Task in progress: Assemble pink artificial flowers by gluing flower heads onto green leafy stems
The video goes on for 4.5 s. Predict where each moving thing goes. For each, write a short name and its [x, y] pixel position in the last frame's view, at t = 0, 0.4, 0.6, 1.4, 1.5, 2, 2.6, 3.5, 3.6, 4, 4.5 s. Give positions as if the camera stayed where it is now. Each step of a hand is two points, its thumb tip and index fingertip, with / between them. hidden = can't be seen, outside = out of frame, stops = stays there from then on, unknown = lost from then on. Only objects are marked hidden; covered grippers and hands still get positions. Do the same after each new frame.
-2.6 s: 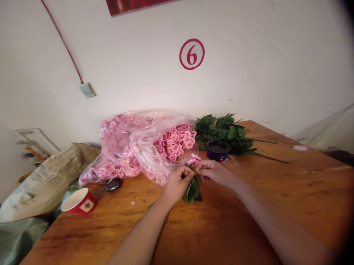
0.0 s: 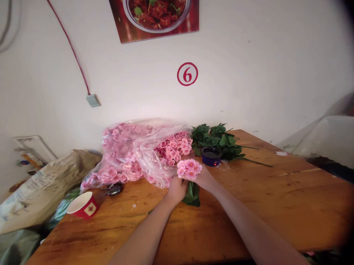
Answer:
pink flower head: [189, 169] [187, 171] [187, 170] [189, 174] [189, 168] [211, 144] [209, 144] [201, 163] stops
left hand: [188, 177]/[192, 178] [187, 180]/[190, 180] [187, 179]/[190, 177] [192, 183]/[190, 182] [192, 182]/[190, 180] stops
right hand: [183, 177]/[183, 166] [188, 177]/[183, 163] [190, 174]/[184, 171] [194, 173]/[188, 178] [197, 167]/[193, 170] [213, 142]/[214, 145] [212, 143]/[211, 144] [202, 161]/[202, 164] stops

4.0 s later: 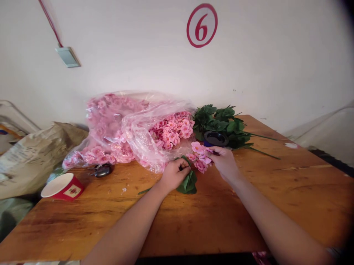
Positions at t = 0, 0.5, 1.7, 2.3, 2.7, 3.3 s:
right hand: [204, 150]/[203, 151] [204, 150]/[204, 151] [203, 151]/[204, 152] [202, 153]/[203, 155] [200, 164]/[202, 164] [196, 164]/[198, 166]

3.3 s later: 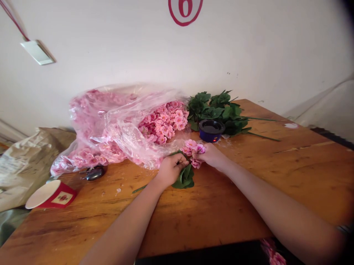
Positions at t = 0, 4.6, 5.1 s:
green leafy stem: [184, 174] [181, 163] [182, 168]
left hand: [187, 162]/[185, 167] [158, 140]/[168, 141] [181, 152]/[180, 155]
right hand: [191, 157]/[193, 158] [188, 151]/[191, 155] [184, 159]/[186, 153]

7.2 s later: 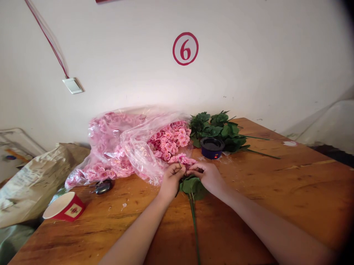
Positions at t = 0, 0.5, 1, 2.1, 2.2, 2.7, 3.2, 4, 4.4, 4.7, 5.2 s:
green leafy stem: [192, 188] [199, 195] [194, 190] [185, 203] [188, 202] [189, 199] [190, 202] [187, 193] [187, 194] [187, 193] [187, 196]
left hand: [188, 168]/[187, 172] [199, 184]/[192, 169] [193, 178]/[191, 173] [185, 187]/[186, 185] [188, 186]/[186, 186] [188, 185]/[187, 183] [191, 184]/[189, 180] [186, 174]/[185, 177] [185, 174]/[186, 178] [178, 172]/[184, 175] [180, 178]/[185, 177]
right hand: [188, 171]/[188, 174] [188, 171]/[188, 176] [191, 169]/[190, 170] [188, 180]/[186, 181] [189, 181]/[188, 181] [179, 162]/[177, 164] [169, 150]/[169, 150] unknown

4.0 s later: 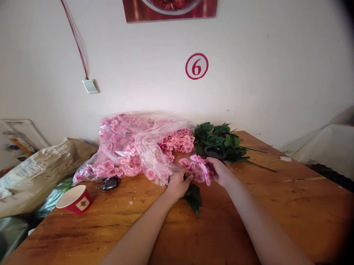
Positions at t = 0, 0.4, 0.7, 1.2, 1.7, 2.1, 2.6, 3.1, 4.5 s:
pink flower head: hidden [194, 170] [189, 167] [191, 168] [195, 167] [217, 156] [213, 145] [219, 150] [210, 164]
left hand: [192, 177]/[191, 180] [191, 177]/[191, 181] [184, 175]/[189, 178] [185, 181]/[190, 180] [189, 175]/[189, 180] [193, 180]/[189, 182] [191, 178]/[190, 182] [192, 177]/[190, 182] [194, 177]/[193, 183]

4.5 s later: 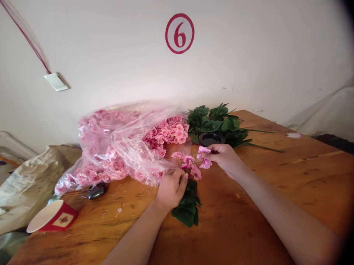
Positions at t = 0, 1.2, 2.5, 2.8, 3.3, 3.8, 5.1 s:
green leafy stem: [187, 203] [187, 203] [188, 205] [189, 205] [189, 205] [188, 206] [190, 188]
pink flower head: [204, 157] [204, 157] [201, 160] [201, 160] [201, 160] [201, 158] [207, 150]
right hand: [201, 154]/[202, 153] [198, 163]/[203, 166] [199, 168]/[200, 174] [199, 168]/[199, 174] [198, 168]/[198, 174] [195, 166]/[196, 171] [202, 153]/[200, 153]

